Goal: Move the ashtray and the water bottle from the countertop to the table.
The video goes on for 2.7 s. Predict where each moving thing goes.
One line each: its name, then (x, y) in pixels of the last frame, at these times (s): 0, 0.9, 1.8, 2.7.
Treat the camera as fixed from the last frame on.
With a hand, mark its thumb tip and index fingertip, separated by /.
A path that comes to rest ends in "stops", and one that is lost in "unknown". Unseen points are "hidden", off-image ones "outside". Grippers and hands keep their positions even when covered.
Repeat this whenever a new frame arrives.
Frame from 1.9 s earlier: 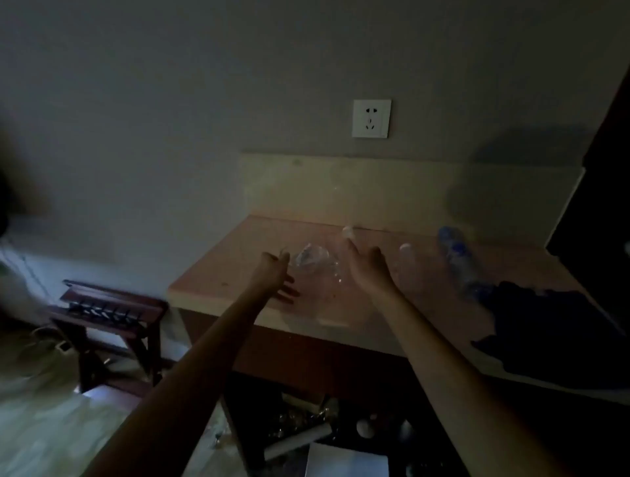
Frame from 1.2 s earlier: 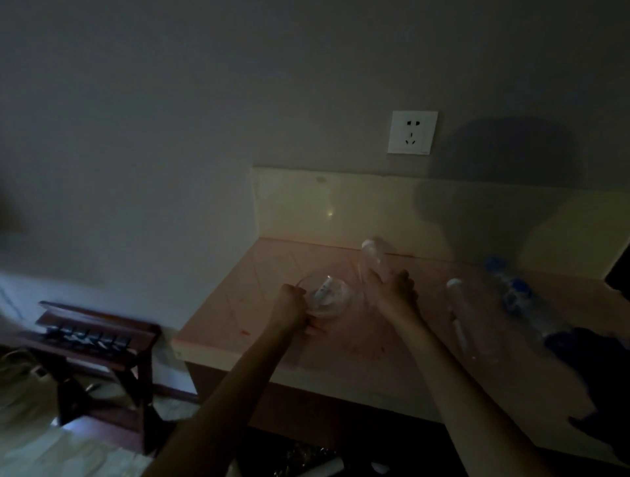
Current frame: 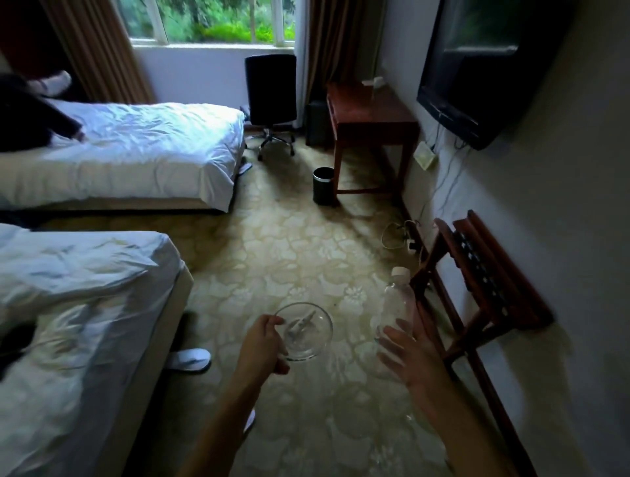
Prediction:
round glass ashtray: (302, 331) (300, 158) (313, 97) (352, 99)
clear bottle with white cap: (397, 319) (343, 156) (338, 100) (365, 95)
left hand: (269, 322)/(283, 324) (284, 155)/(291, 158) (307, 96)/(310, 97) (349, 96)/(349, 98)
right hand: (386, 335)/(390, 320) (338, 154)/(342, 154) (333, 96)/(339, 99) (357, 92)/(367, 94)

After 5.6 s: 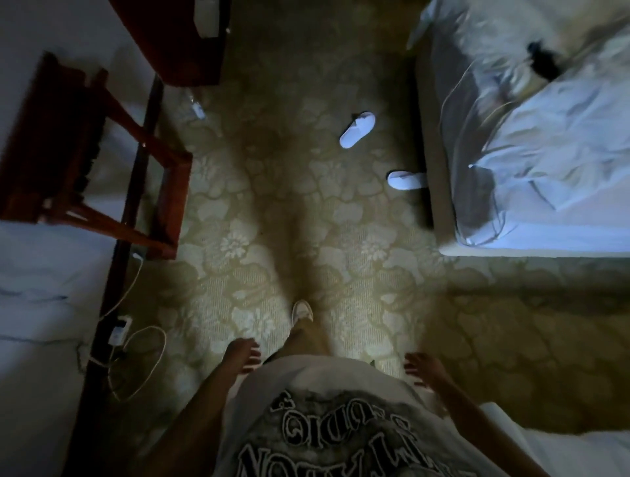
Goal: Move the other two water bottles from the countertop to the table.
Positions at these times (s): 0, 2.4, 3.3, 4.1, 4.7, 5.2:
left hand: (256, 343)/(262, 353) outside outside outside outside outside
right hand: (408, 357)/(405, 365) outside outside outside outside outside

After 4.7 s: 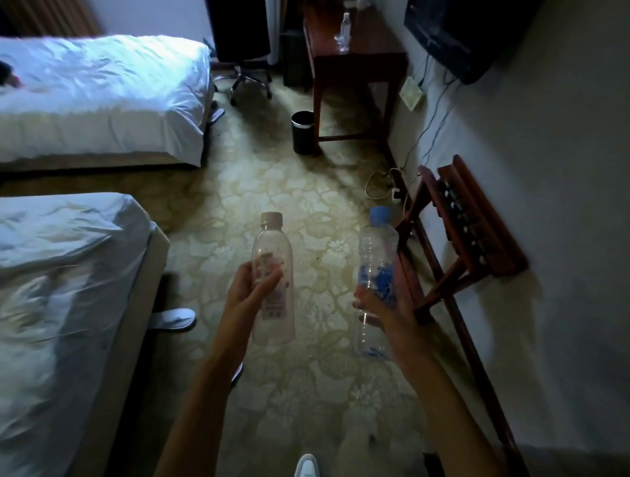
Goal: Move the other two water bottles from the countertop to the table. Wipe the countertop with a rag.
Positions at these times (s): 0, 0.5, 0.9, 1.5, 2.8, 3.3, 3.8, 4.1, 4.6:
clear bottle with white cap and printed label: (273, 280) (274, 143) (246, 104) (251, 38) (324, 16) (325, 21) (324, 21) (324, 21) hidden
water bottle with blue cap and label: (377, 283) (335, 139) (285, 99) (279, 33) (331, 22) (331, 26) (330, 25) (330, 25) hidden
left hand: (278, 276)/(276, 265) (279, 130)/(274, 137) (248, 92)/(246, 103) (253, 31)/(253, 38) (322, 20)/(328, 17) (323, 28)/(328, 25) (306, 30)/(303, 30) (284, 65)/(280, 64) (274, 87)/(274, 91)
right hand: (357, 292)/(366, 279) (326, 140)/(326, 143) (279, 97)/(282, 107) (273, 29)/(279, 43) (324, 30)/(337, 33) (323, 35)/(336, 37) (294, 62)/(297, 68) (252, 76)/(251, 78) (222, 110)/(223, 107)

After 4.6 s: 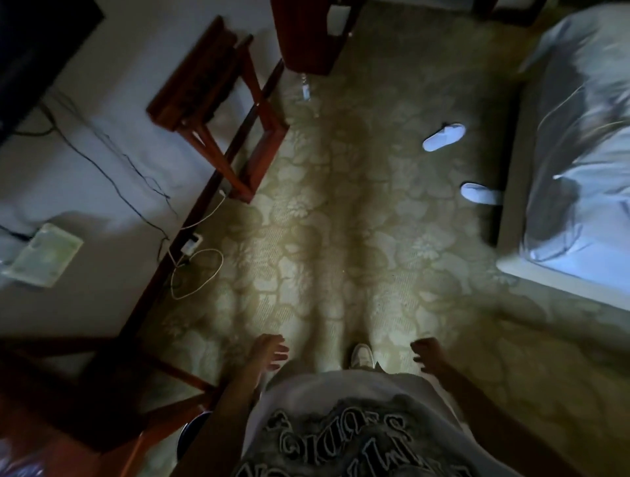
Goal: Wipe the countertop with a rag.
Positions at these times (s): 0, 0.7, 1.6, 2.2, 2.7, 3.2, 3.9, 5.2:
left hand: (284, 339)/(287, 345) (337, 156)/(336, 163) unknown
right hand: (414, 355)/(412, 358) (451, 216)/(449, 216) outside unknown

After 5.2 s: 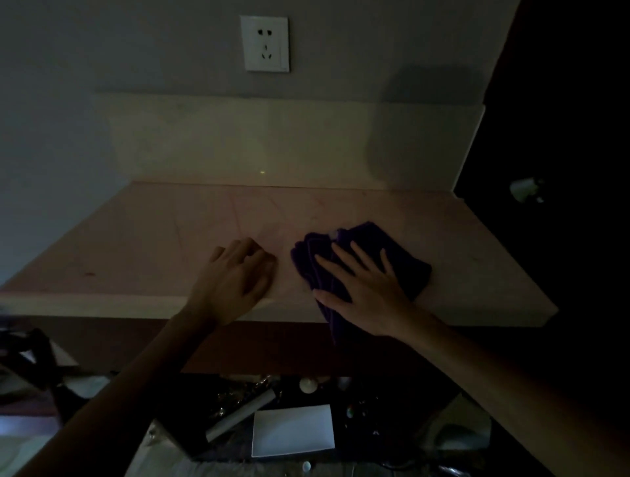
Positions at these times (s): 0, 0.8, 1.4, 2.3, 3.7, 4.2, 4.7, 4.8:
purple rag: (358, 272) (304, 274) (262, 204) (204, 201) (35, 270) (114, 208) (230, 200) (279, 201)
left hand: (270, 271)/(268, 263) (236, 280)/(234, 267) (182, 271)/(189, 261) (108, 260)/(123, 256) outside (48, 252)/(51, 242) (192, 267)/(199, 255) (211, 273)/(220, 259)
right hand: (318, 289)/(319, 254) (272, 290)/(269, 258) (230, 210)/(236, 196) (178, 207)/(183, 195) (16, 291)/(8, 269) (82, 210)/(82, 201) (219, 208)/(210, 194) (269, 207)/(259, 194)

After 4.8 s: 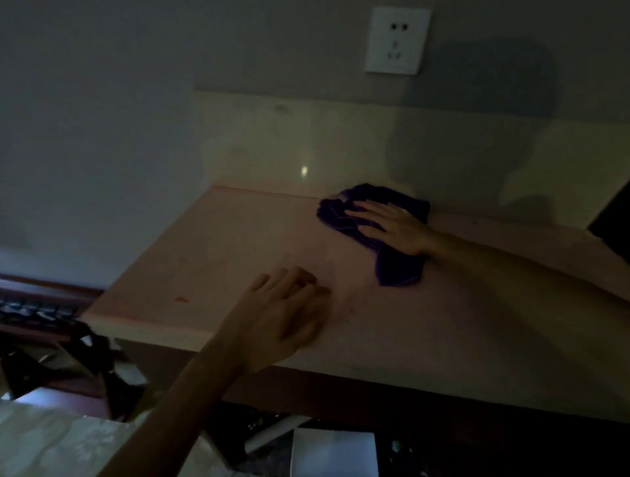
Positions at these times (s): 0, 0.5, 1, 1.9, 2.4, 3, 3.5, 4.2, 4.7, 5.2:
purple rag: (379, 225) (560, 251) (553, 277) (230, 217) (458, 267) outside (339, 286) (169, 287) (465, 297) outside
left hand: (318, 316)/(323, 295) (330, 321)/(332, 303) (284, 327)/(292, 296) (250, 301)/(250, 278) (271, 328)/(260, 290) (282, 330)/(271, 287) (221, 290)/(220, 290) (109, 255)/(112, 260) (422, 305)/(408, 296) (529, 357)/(503, 322)
right hand: (363, 229)/(350, 212) (538, 244)/(528, 228) (514, 261)/(507, 242) (205, 231)/(192, 216) (445, 267)/(430, 245) (594, 319)/(596, 294) (301, 276)/(304, 251) (118, 324)/(120, 285) (455, 305)/(440, 273) outside/(619, 315)

